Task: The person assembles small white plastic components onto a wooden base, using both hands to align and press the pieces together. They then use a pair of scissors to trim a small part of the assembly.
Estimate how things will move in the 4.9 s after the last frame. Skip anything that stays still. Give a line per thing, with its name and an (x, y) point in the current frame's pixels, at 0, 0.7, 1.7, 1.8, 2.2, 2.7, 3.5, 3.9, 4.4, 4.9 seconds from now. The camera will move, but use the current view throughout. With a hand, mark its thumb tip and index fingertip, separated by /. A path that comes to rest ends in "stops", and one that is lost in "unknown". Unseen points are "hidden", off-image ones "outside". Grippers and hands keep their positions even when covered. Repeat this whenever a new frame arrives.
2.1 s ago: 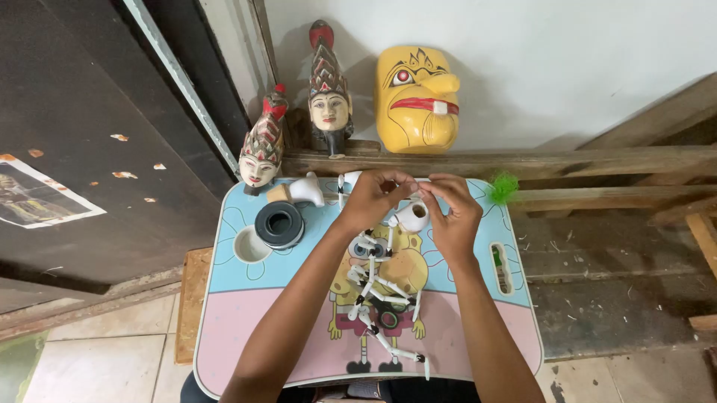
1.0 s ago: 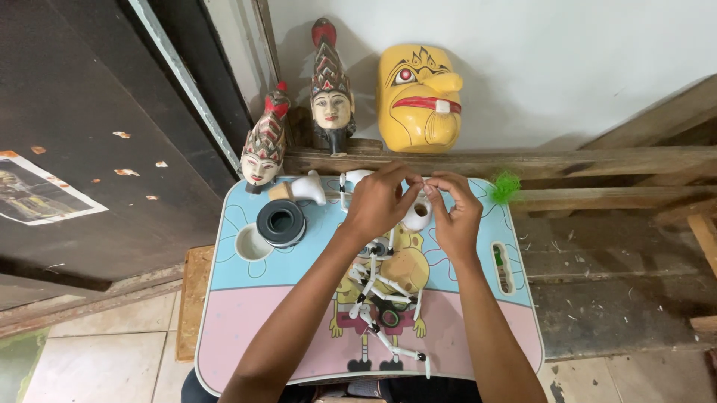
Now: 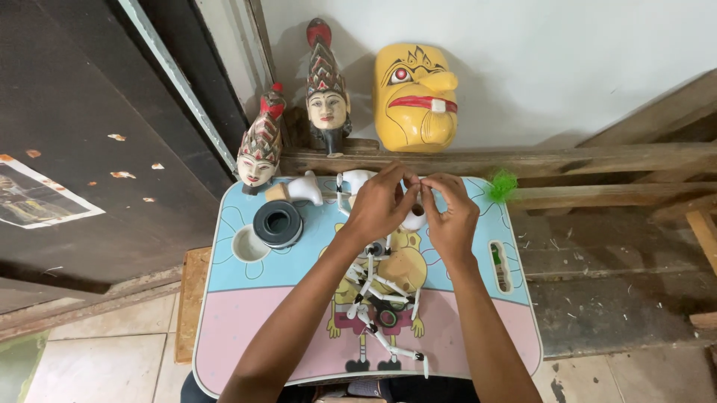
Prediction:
left hand: (415, 188)/(415, 184) (412, 184)/(414, 180) (411, 182)/(412, 180) (409, 182)/(410, 177) (407, 179)/(407, 176) (401, 174)/(402, 173) (416, 195)/(417, 178) (409, 195)/(412, 190) (409, 199)/(413, 196) (398, 191)/(403, 186)
right hand: (426, 185)/(421, 182) (424, 189)/(419, 187) (419, 190)/(419, 184) (418, 191)/(418, 183) (420, 194)/(413, 181) (417, 196)/(414, 186) (419, 194)/(415, 186) (444, 186)/(429, 171) (442, 195)/(436, 192) (458, 182)/(448, 185)

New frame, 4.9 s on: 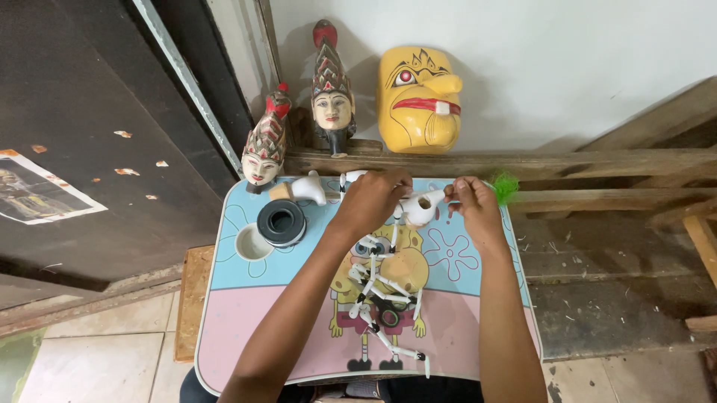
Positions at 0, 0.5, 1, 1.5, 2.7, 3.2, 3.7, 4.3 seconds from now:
white puppet torso with wooden base: (420, 209) (425, 208) (424, 212) (416, 217) (407, 224) (404, 217) (398, 225) (398, 225)
white jointed puppet arm: (372, 280) (372, 280) (372, 280) (372, 280) (372, 280) (372, 280) (361, 284) (441, 208)
left hand: (403, 191)/(407, 187) (415, 196)/(417, 190) (423, 214)/(424, 196) (428, 206)/(436, 183) (419, 195)/(425, 188) (422, 204)/(426, 195) (421, 196)/(425, 192) (415, 190)/(420, 186)
right hand: (461, 183)/(451, 186) (474, 182)/(463, 184) (512, 179)/(503, 177) (448, 181)/(442, 185) (425, 195)/(420, 191) (390, 246)/(382, 243) (369, 282)/(365, 278) (440, 198)/(432, 188)

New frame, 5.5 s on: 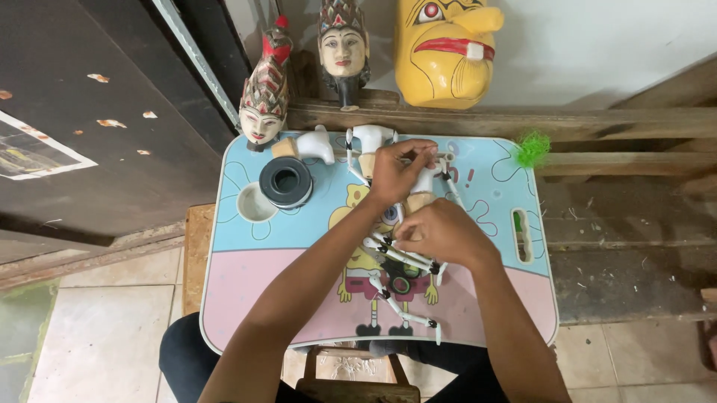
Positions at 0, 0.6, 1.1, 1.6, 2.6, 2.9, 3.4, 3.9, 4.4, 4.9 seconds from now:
white jointed puppet arm: (398, 255) (381, 247) (432, 210) (466, 179) (467, 167) (462, 183) (457, 176) (454, 176) stops
right hand: (395, 246)/(399, 242) (380, 257)/(380, 245) (427, 205)/(430, 195) (461, 161)/(455, 153) (457, 159)/(455, 158) (466, 152)/(454, 148) (460, 156)/(448, 142) stops

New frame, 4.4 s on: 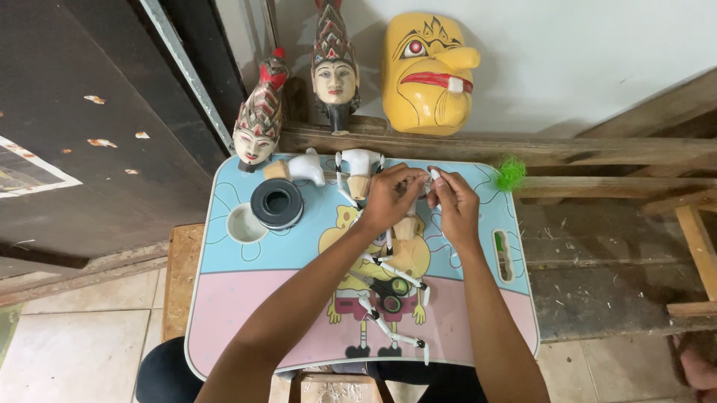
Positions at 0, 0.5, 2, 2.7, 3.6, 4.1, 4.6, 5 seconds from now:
white jointed puppet arm: (437, 197) (436, 196) (433, 191) (434, 187) (439, 200) (441, 206) (436, 203) (426, 215)
left hand: (423, 179)/(429, 175) (424, 177)/(430, 174) (424, 179)/(432, 174) (425, 180)/(429, 169) (429, 184)/(431, 167) (440, 188)/(442, 172) (438, 176)/(440, 167) (427, 187)/(429, 183)
right hand: (441, 179)/(431, 168) (440, 181)/(431, 167) (440, 181)/(430, 167) (433, 185)/(435, 164) (440, 181)/(437, 177) (451, 175)/(444, 174) (454, 164)/(450, 165) (475, 153)/(465, 157)

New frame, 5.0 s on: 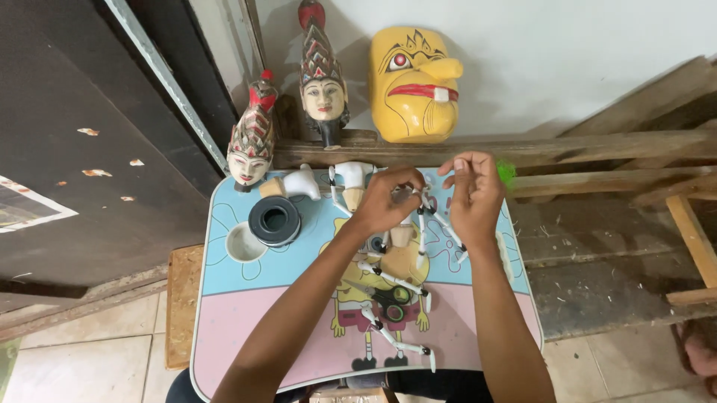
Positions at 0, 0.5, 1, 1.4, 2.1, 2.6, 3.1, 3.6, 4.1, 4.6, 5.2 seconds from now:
white puppet torso with wooden base: (402, 225) (411, 220) (406, 219) (403, 217) (410, 214) (408, 214) (411, 212) (412, 215) (407, 218) (415, 216) (415, 220)
white jointed puppet arm: (422, 224) (432, 228) (433, 221) (431, 221) (439, 222) (431, 235) (430, 236) (431, 223) (419, 222) (431, 224) (429, 224)
left hand: (422, 196)/(423, 192) (424, 196)/(435, 192) (423, 189)/(431, 190) (415, 185)/(424, 189) (414, 185)/(417, 164) (413, 184)/(411, 201) (415, 187)/(413, 190) (416, 189)/(413, 191) (409, 187)/(408, 189) (419, 192)/(416, 192) (426, 195)/(422, 196)
right hand: (465, 160)/(456, 165) (464, 164)/(456, 167) (441, 189)/(438, 190) (431, 190)/(422, 203) (431, 186)/(421, 193) (421, 196)/(412, 202) (423, 204)/(415, 206) (433, 181)/(430, 181) (425, 181)/(423, 188) (430, 183)/(434, 178) (447, 176)/(445, 169)

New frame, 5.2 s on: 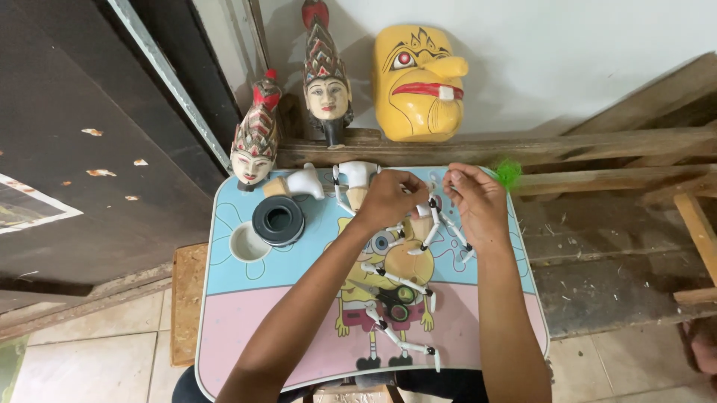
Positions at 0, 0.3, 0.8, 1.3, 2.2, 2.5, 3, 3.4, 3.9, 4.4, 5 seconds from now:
white puppet torso with wooden base: (421, 219) (422, 220) (423, 222) (422, 221) (420, 225) (419, 226) (417, 229) (417, 229) (416, 229) (403, 220) (410, 218)
left hand: (432, 195)/(428, 195) (435, 196)/(431, 195) (430, 193)/(430, 194) (430, 196)/(432, 194) (429, 196)/(431, 190) (427, 196)/(428, 183) (425, 197)/(422, 191) (429, 197)/(426, 191) (427, 199)/(425, 190) (425, 186)/(415, 180) (426, 192)/(415, 186)
right hand: (453, 175)/(451, 168) (438, 184)/(438, 175) (442, 182)/(439, 178) (443, 181)/(441, 177) (440, 188)/(437, 183) (440, 189)/(437, 181) (441, 185)/(439, 180) (444, 180)/(443, 175) (451, 176)/(452, 167) (431, 190)/(432, 179) (443, 186)/(449, 178)

